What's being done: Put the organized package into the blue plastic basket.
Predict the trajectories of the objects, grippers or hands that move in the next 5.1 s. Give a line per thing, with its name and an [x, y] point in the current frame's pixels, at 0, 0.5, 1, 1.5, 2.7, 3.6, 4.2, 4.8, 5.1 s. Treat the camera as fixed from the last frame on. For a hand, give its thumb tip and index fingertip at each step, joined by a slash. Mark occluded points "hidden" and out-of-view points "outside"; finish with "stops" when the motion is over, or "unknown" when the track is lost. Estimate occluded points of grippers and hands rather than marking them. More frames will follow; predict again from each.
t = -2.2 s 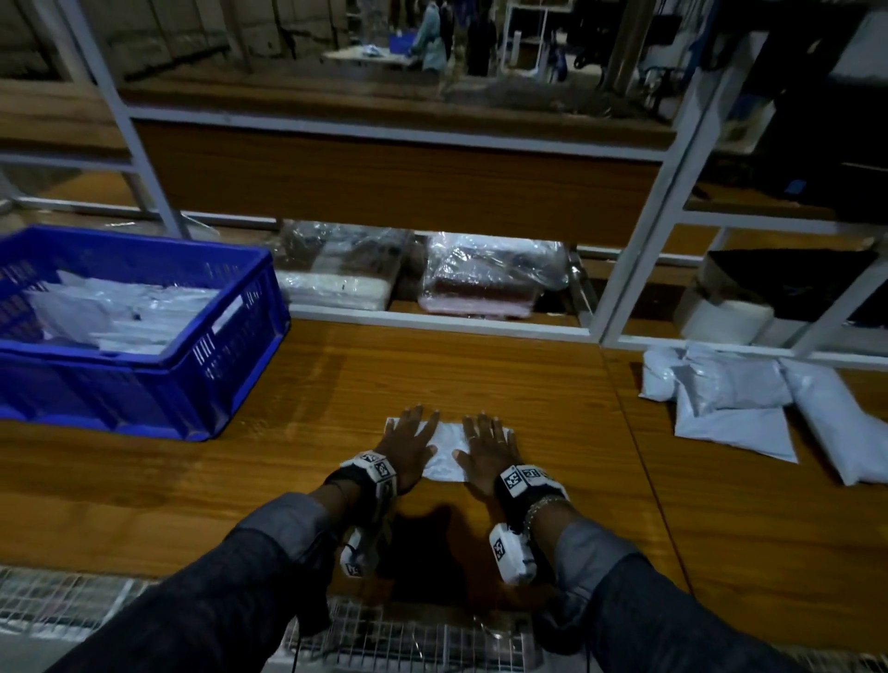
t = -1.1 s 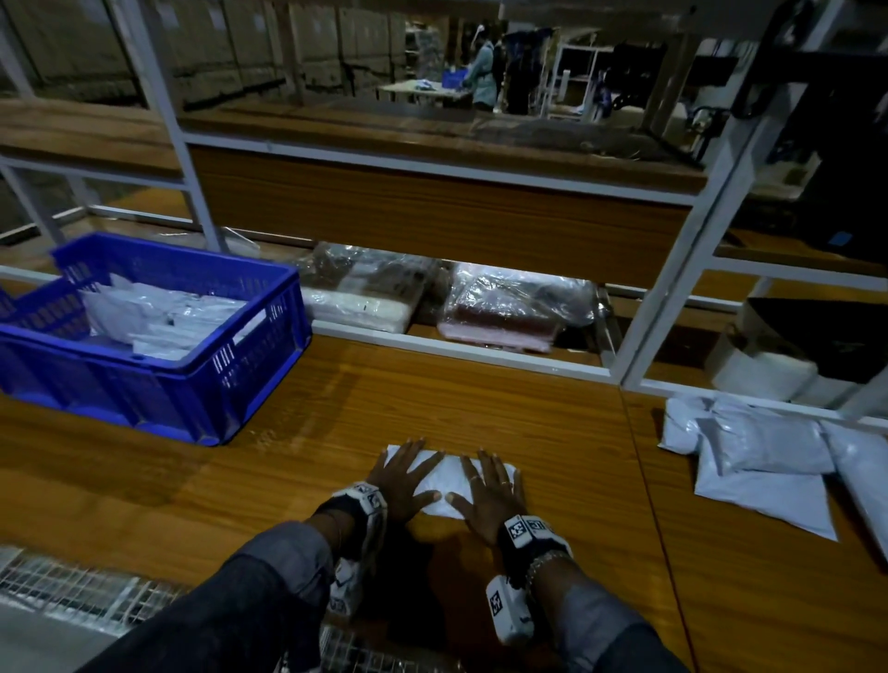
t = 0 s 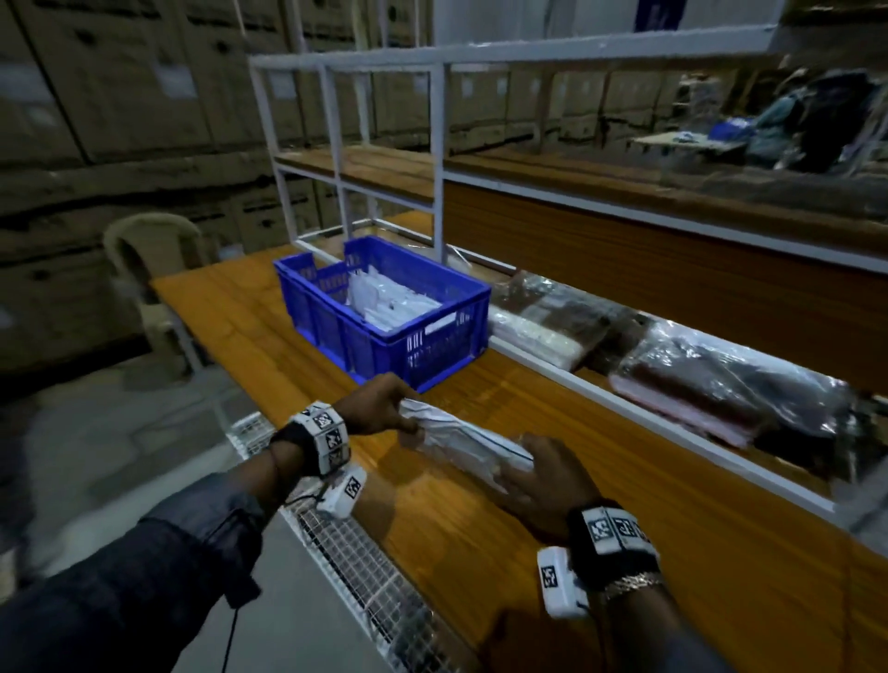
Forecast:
white plastic mailer package: [465, 444] [371, 313] [337, 246] [345, 244] [373, 289] [368, 292] [374, 294] hidden hidden
left hand: [420, 430]/[414, 422] [327, 300]/[331, 287] [309, 236]/[311, 229] [316, 230]/[314, 226] [356, 273]/[362, 271] [354, 280]/[358, 276] [367, 271]/[373, 270] [362, 229]/[365, 236] [396, 307]/[399, 314]
right hand: [492, 467]/[511, 446] [391, 324]/[406, 317] [354, 248]/[364, 245] [363, 247]/[369, 237] [387, 305]/[396, 293] [367, 306]/[387, 295] [375, 312]/[396, 300] [383, 233]/[396, 236] [428, 332]/[434, 342]

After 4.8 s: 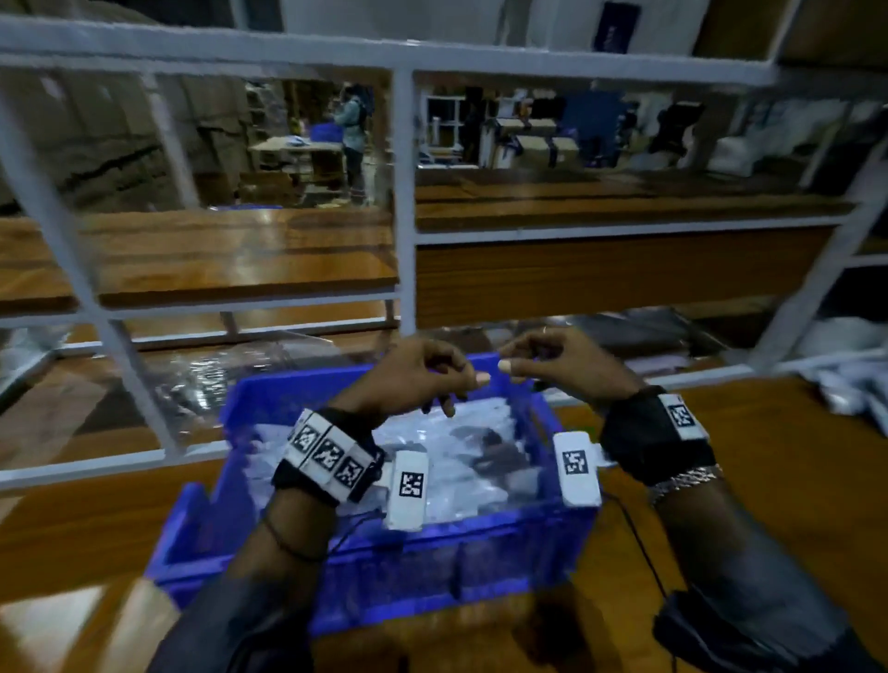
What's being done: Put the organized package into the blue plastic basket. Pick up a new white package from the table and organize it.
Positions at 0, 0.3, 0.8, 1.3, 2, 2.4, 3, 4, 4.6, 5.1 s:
small white plastic mailer package: hidden outside outside outside outside outside [865, 386] [808, 568] [767, 553] [772, 558]
left hand: [485, 380]/[468, 387] [739, 457]/[715, 462] outside outside outside outside outside/[857, 375] [839, 560]/[768, 526] [771, 554]/[740, 538] [795, 543]/[740, 544]
right hand: [503, 366]/[506, 360] [735, 454]/[735, 459] outside outside outside outside outside/[880, 374] [844, 540]/[805, 508] [792, 532]/[758, 507] [807, 539]/[773, 512]

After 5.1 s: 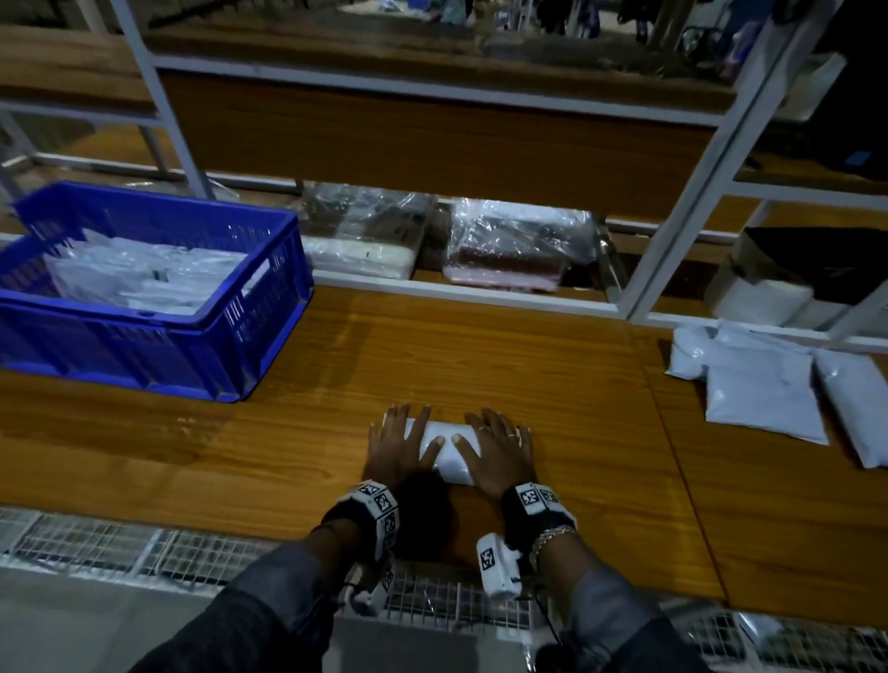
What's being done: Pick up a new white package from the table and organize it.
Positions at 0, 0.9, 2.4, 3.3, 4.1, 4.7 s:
left hand: [443, 435]/[429, 432] [445, 443]/[441, 431] [443, 441]/[427, 404] [444, 453]/[442, 447] [451, 444]/[440, 415] [403, 460]/[429, 423]
right hand: [458, 436]/[468, 414] [456, 434]/[458, 405] [465, 433]/[478, 402] [452, 449]/[458, 408] [464, 437]/[486, 407] [495, 471]/[479, 421]

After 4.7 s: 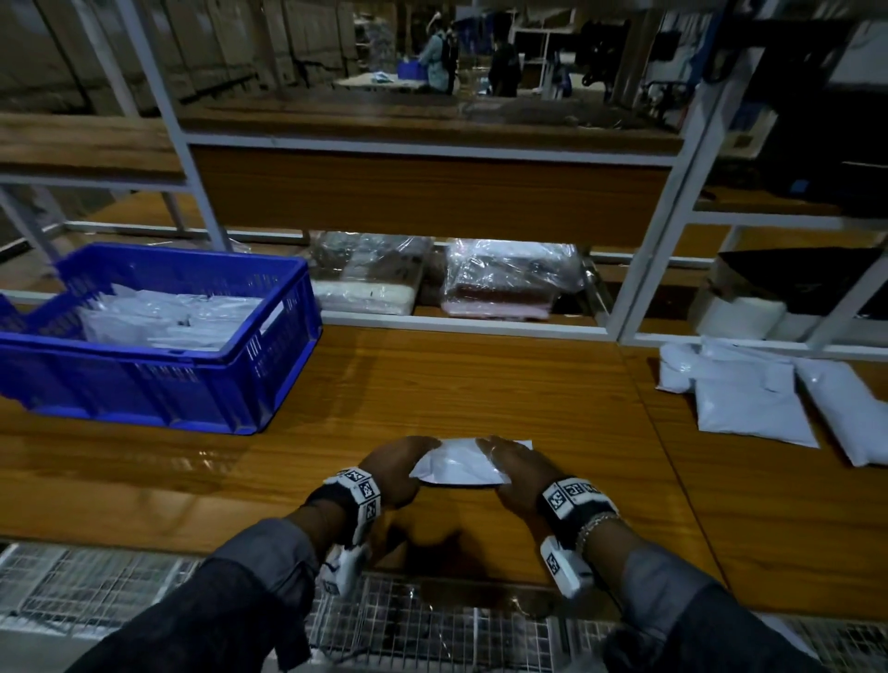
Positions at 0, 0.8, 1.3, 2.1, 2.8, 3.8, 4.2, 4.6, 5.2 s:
left hand: [412, 479]/[435, 442] [424, 444]/[419, 418] [446, 470]/[441, 461] [450, 460]/[429, 447] [452, 478]/[450, 459] [452, 461]/[447, 434] [451, 473]/[448, 451] [448, 457]/[432, 427] [452, 457]/[449, 436]
right hand: [500, 485]/[482, 438] [483, 449]/[487, 427] [455, 459]/[459, 431] [470, 468]/[505, 439] [460, 466]/[459, 438] [463, 461]/[466, 431] [463, 463]/[467, 434] [472, 459]/[496, 430] [465, 456]/[469, 430]

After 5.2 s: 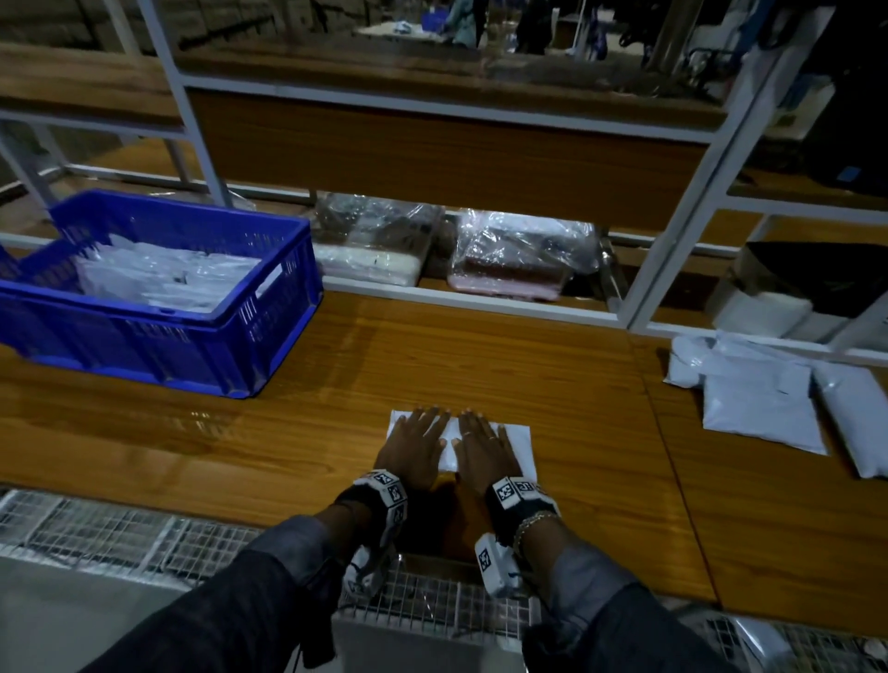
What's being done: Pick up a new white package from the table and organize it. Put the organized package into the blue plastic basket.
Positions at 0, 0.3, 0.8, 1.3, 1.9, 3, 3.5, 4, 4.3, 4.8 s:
small white plastic mailer package: [461, 445] [459, 445] [455, 440] [461, 442] [448, 446] [276, 298] [75, 209] [102, 248] [112, 273] [126, 289]
left hand: [444, 438]/[444, 416] [443, 451]/[442, 436] [440, 432]/[431, 407] [443, 429]/[430, 413] [436, 455]/[431, 413] [233, 302]/[240, 287] [33, 217]/[37, 210] [65, 251]/[59, 234] [75, 269]/[96, 255] [87, 292]/[104, 270]
right hand: [458, 438]/[465, 411] [455, 439]/[464, 412] [461, 441]/[499, 411] [448, 450]/[450, 411] [441, 475]/[466, 417] [303, 321]/[319, 305] [84, 201]/[111, 204] [126, 246]/[140, 232] [136, 269]/[153, 256] [148, 302]/[159, 284]

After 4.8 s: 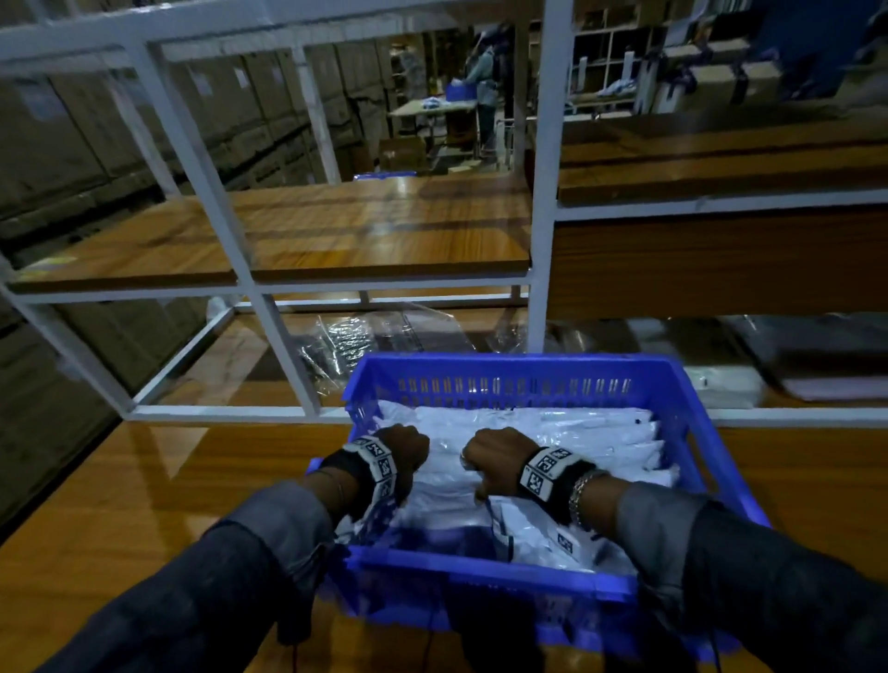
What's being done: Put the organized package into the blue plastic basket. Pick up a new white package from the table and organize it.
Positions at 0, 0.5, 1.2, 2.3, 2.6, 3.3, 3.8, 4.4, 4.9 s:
left hand: [400, 497]/[413, 462] [412, 446]/[410, 437] [537, 410]/[527, 407] outside outside outside outside outside outside
right hand: [479, 499]/[476, 466] [474, 508]/[483, 465] [564, 415]/[584, 403] outside outside outside outside outside outside

